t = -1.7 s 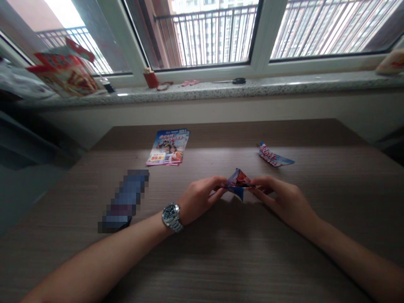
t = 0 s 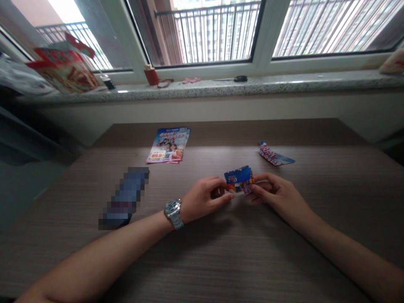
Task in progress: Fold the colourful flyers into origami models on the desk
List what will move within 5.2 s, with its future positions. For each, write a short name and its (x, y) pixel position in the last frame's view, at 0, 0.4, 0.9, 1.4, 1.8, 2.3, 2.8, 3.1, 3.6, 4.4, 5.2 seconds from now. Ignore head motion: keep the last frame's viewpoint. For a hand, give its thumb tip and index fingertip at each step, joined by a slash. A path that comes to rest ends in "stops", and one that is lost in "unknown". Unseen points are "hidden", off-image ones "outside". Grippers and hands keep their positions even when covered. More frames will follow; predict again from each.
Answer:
partly folded colourful flyer origami: (239, 181) (241, 180) (240, 182) (236, 187) (235, 191) stops
left hand: (233, 196)/(230, 193) (229, 191)/(226, 193) (228, 192)/(226, 195) (230, 193)/(227, 177) (229, 194)/(228, 185) (231, 194)/(228, 187) (229, 194)/(229, 188) stops
right hand: (251, 187)/(250, 184) (250, 189)/(250, 187) (249, 189)/(249, 189) (247, 193)/(244, 189) (244, 195)/(240, 188) (243, 196)/(239, 182) (244, 196)/(236, 183) (245, 195)/(237, 185) (247, 196)/(235, 185) (247, 198)/(232, 186) (247, 198)/(234, 189)

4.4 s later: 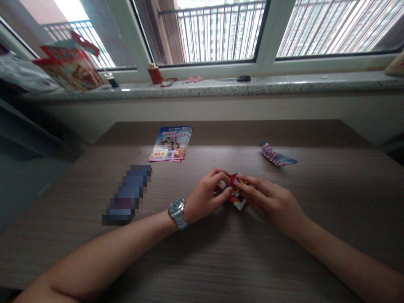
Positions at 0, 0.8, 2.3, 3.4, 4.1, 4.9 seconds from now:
partly folded colourful flyer origami: (235, 192) (236, 192) (239, 198) stops
flat blue and pink flyer: (171, 144) (171, 144) (171, 144) (179, 145) (187, 147) (189, 146)
left hand: (233, 190)/(233, 188) (233, 190)/(233, 189) (229, 190)/(234, 185) (193, 160)/(189, 148) (194, 159)/(189, 148) (199, 159)/(195, 149)
right hand: (248, 198)/(234, 185) (248, 198)/(236, 188) (246, 190)/(245, 188) stops

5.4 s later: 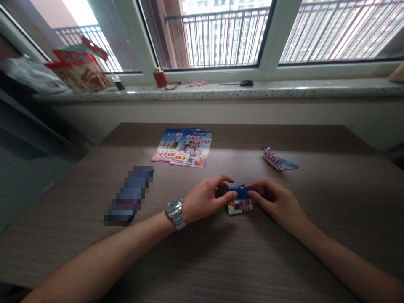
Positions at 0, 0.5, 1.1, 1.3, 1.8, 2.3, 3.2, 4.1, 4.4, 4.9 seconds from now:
partly folded colourful flyer origami: (240, 199) (240, 198) (240, 186) (241, 185) (241, 189) (240, 195) (241, 193) (238, 199) stops
left hand: (237, 196)/(236, 184) (234, 196)/(237, 189) (236, 199)/(238, 187) (231, 195)/(237, 187) (228, 193)/(237, 190) (235, 207)/(240, 197) (239, 216)/(247, 212) (234, 197)/(234, 194) (232, 192)/(233, 192) (231, 191)/(230, 192)
right hand: (249, 194)/(249, 192) (249, 196)/(249, 192) (255, 194)/(255, 192) (255, 195)/(253, 193) (253, 196)/(254, 187) (250, 198)/(246, 188) (248, 196)/(243, 184) (242, 200)/(239, 187) (242, 201)/(239, 190) (243, 202)/(235, 193)

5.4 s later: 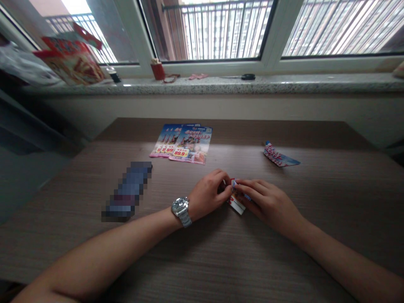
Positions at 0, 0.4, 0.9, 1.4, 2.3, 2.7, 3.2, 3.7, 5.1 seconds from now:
partly folded colourful flyer origami: (237, 197) (237, 198) (236, 197) (241, 197) (242, 191) (241, 191) (240, 190) (240, 191) (246, 187)
left hand: (232, 187)/(230, 189) (232, 187)/(231, 189) (233, 189)/(232, 189) (237, 200)/(243, 191) (238, 215)/(249, 197) (237, 222)/(246, 199) (238, 225)/(247, 198) (236, 226)/(246, 200) (237, 223)/(247, 199)
right hand: (242, 199)/(235, 190) (243, 200)/(233, 191) (244, 200)/(235, 192) (251, 192)/(245, 188) (248, 197)/(239, 177) (246, 203)/(239, 178) (246, 200)/(240, 177) (242, 202)/(236, 178) (253, 190)/(246, 177)

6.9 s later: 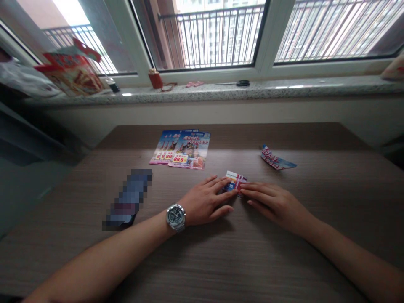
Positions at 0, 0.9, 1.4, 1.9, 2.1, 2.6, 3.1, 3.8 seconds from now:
partly folded colourful flyer origami: (235, 183) (237, 194) (237, 197) stops
left hand: (232, 210)/(238, 192) (235, 217)/(242, 199) (235, 216)/(243, 201) (235, 210)/(240, 202) (234, 207)/(238, 201) (232, 201)/(228, 202) (229, 201)/(229, 198) (228, 194)/(229, 189)
right hand: (252, 202)/(241, 192) (252, 205)/(242, 200) (253, 208)/(242, 205) (251, 207)/(244, 205) (251, 205)/(244, 204) (250, 205)/(244, 202) (248, 200)/(244, 198) (247, 197)/(236, 189)

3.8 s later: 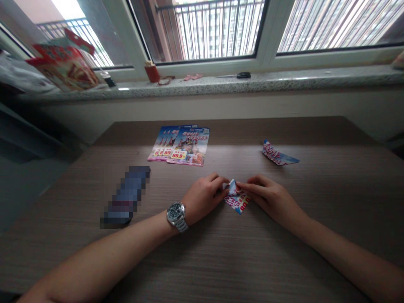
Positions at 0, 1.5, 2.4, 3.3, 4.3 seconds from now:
partly folded colourful flyer origami: (236, 196) (240, 199) (241, 200) (241, 201) (244, 208)
left hand: (228, 191)/(230, 186) (231, 195)/(238, 185) (235, 194)/(239, 185) (234, 191)/(236, 189) (237, 200)/(238, 198)
right hand: (248, 193)/(237, 185) (246, 196)/(243, 184) (250, 192)/(248, 193) (250, 191)/(248, 196) (249, 196)/(248, 201)

